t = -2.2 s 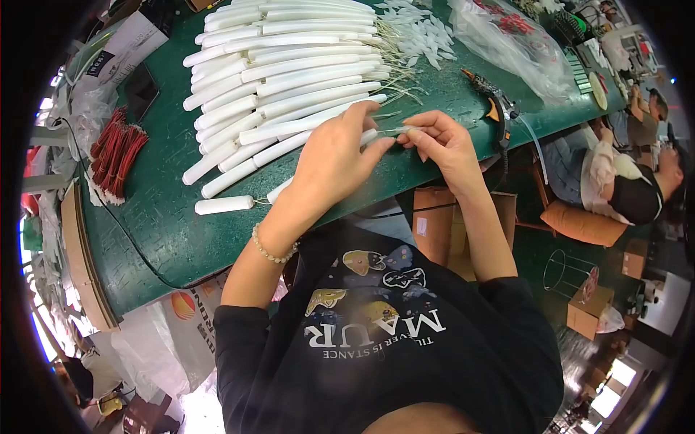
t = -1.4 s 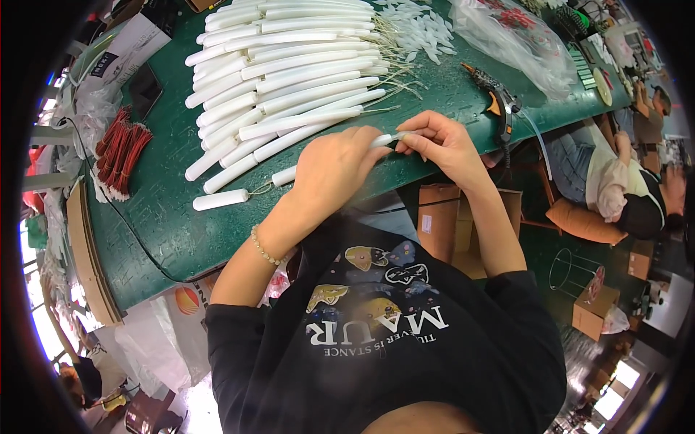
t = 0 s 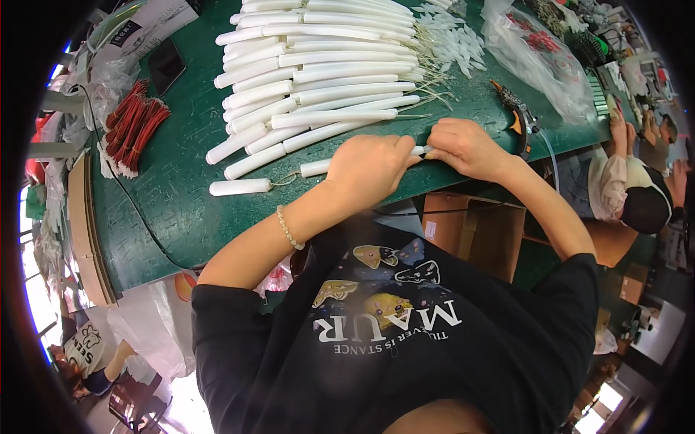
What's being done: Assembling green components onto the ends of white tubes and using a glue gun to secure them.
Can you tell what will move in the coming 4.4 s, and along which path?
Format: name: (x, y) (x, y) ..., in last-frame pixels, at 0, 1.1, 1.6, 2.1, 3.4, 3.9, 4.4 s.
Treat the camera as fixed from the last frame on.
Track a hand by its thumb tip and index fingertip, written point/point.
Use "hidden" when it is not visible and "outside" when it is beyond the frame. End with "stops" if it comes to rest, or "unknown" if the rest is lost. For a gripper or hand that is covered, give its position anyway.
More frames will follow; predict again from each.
black hot glue gun: (518, 112) (518, 112) (518, 112) (519, 112) (476, 117) (555, 122) (484, 91)
translucent flame-shaped tip: (428, 150) (424, 132) stops
left hand: (413, 163)/(400, 157) (393, 109)/(390, 99) (396, 93)/(400, 82) (392, 120)/(389, 118) (414, 121)/(410, 116) stops
right hand: (431, 160)/(439, 149) (432, 99)/(434, 93) (433, 83)/(432, 74) (519, 123)/(539, 122) (482, 144)/(490, 127) (527, 137)/(535, 129) (454, 111)/(460, 101)

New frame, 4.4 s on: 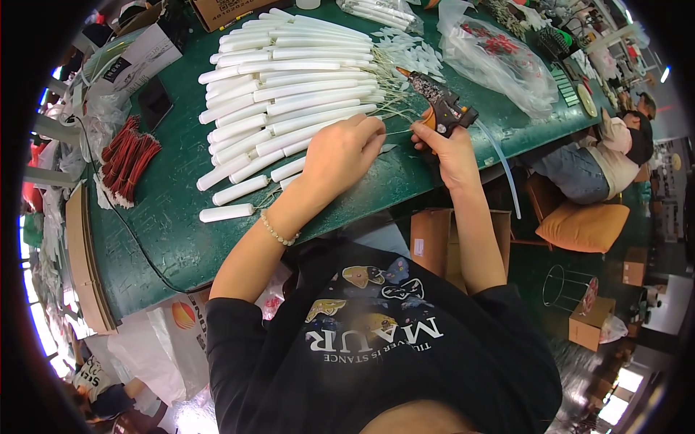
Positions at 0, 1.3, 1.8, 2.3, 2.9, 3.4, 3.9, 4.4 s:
black hot glue gun: (441, 102) (450, 137) (441, 139) (441, 139) (465, 125) (485, 102) (492, 110) (492, 110)
translucent flame-shaped tip: hidden hidden hidden hidden hidden hidden (428, 93) (405, 124)
left hand: (381, 138)/(378, 133) (379, 122)/(372, 119) (379, 122)/(373, 119) (378, 122)/(372, 119) (378, 122)/(372, 118) (381, 129)/(375, 125) (381, 132)/(377, 126) unknown
right hand: (416, 125)/(422, 115) (437, 149)/(436, 150) (430, 152)/(432, 148) (429, 154)/(431, 149) (455, 133)/(457, 136) (483, 97)/(495, 110) (431, 98)/(436, 95) (415, 119)/(408, 116)

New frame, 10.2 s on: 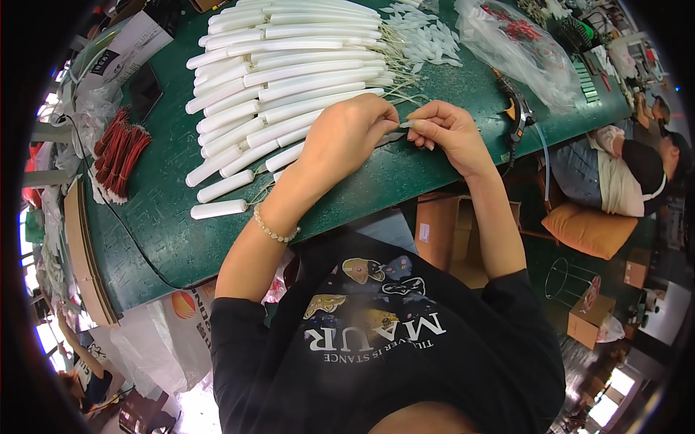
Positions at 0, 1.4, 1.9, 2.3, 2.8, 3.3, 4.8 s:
black hot glue gun: (517, 105) (517, 105) (517, 105) (517, 105) (517, 105) (516, 106) (453, 81)
white candle tube with wired base: (289, 156) (295, 149) (297, 146) (298, 147) (298, 148) (374, 137) (374, 137)
white candle tube with wired base: (291, 126) (291, 126) (291, 126) (291, 126) (291, 126) (271, 132) (289, 134)
left hand: (390, 124)/(389, 119) (391, 132)/(392, 115) (391, 132)/(386, 122) (392, 134)/(386, 129) (383, 139)/(381, 127) (335, 111)/(338, 104) (397, 113)/(397, 104)
right hand: (416, 121)/(409, 119) (414, 119)/(406, 114) (408, 122)/(403, 120) (410, 130)/(420, 125) (434, 120)/(436, 114) (515, 124)/(540, 123) (424, 107)/(427, 96)

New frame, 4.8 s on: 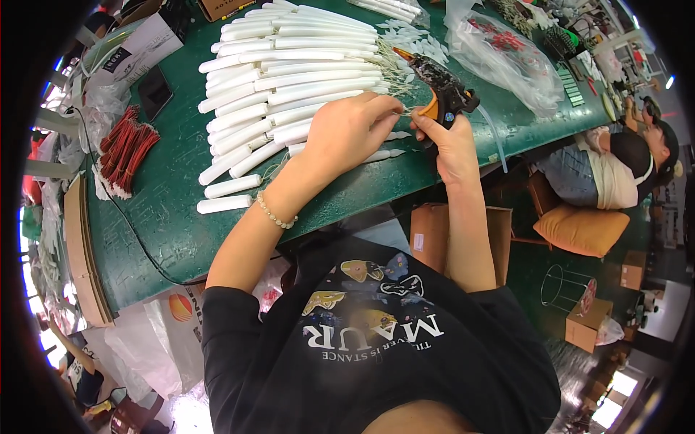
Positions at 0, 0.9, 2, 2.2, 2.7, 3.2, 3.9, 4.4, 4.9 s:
black hot glue gun: (443, 87) (462, 124) (449, 131) (449, 130) (467, 118) (502, 113) stops
white candle tube with wired base: (296, 133) (290, 145) (290, 145) (290, 145) (290, 147) (286, 150) stops
translucent flame-shaped tip: hidden hidden hidden hidden hidden hidden (416, 96) (412, 111) (410, 113)
left hand: (394, 117)/(393, 110) (381, 104)/(378, 100) (380, 107)/(378, 103) (379, 107)/(378, 103) (380, 104)/(378, 101) (377, 109)/(374, 102) (379, 109)/(375, 103) (379, 112)/(376, 106) (381, 113)/(381, 108)
right hand: (418, 112)/(421, 103) (456, 145)/(443, 142) (444, 141)/(436, 157) (444, 140)/(436, 157) (464, 124)/(456, 141) (502, 94)/(515, 111) (431, 97)/(424, 99) (418, 111)/(408, 106) (418, 112)/(409, 106)

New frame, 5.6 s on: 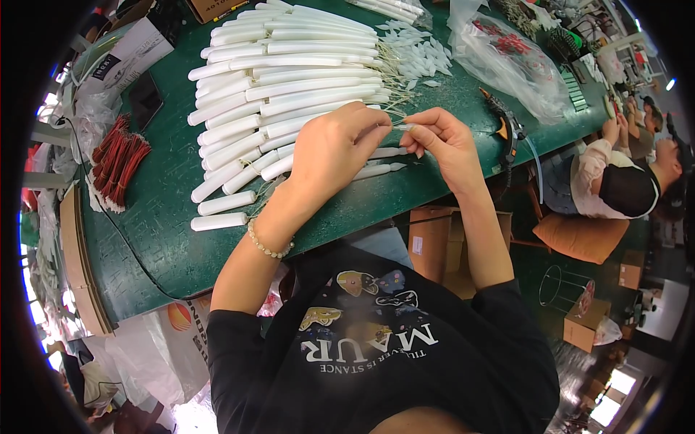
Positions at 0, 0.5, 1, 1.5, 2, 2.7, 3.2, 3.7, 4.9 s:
white candle tube with wired base: (280, 167) (282, 168) (288, 165) (297, 160) (298, 155) (327, 142) (328, 140) (333, 173) (305, 162)
translucent flame-shaped tip: (404, 128) (399, 129) (400, 130) (408, 140) (409, 141) (407, 133) (405, 137) (411, 158) (405, 149)
left hand: (382, 129)/(381, 123) (381, 132)/(377, 124) (387, 144)/(381, 129) (395, 148)/(382, 144) (392, 152)/(382, 145) (221, 177)/(211, 170) (219, 181)/(213, 166) (220, 213)/(215, 197) (398, 125)/(400, 120)
right hand: (413, 127)/(406, 121) (408, 126)/(402, 122) (409, 128)/(402, 123) (411, 136)/(407, 137) (407, 146)/(420, 144) (403, 138)/(402, 131) (401, 141)/(399, 134) (407, 161)/(403, 154) (489, 133)/(489, 125)

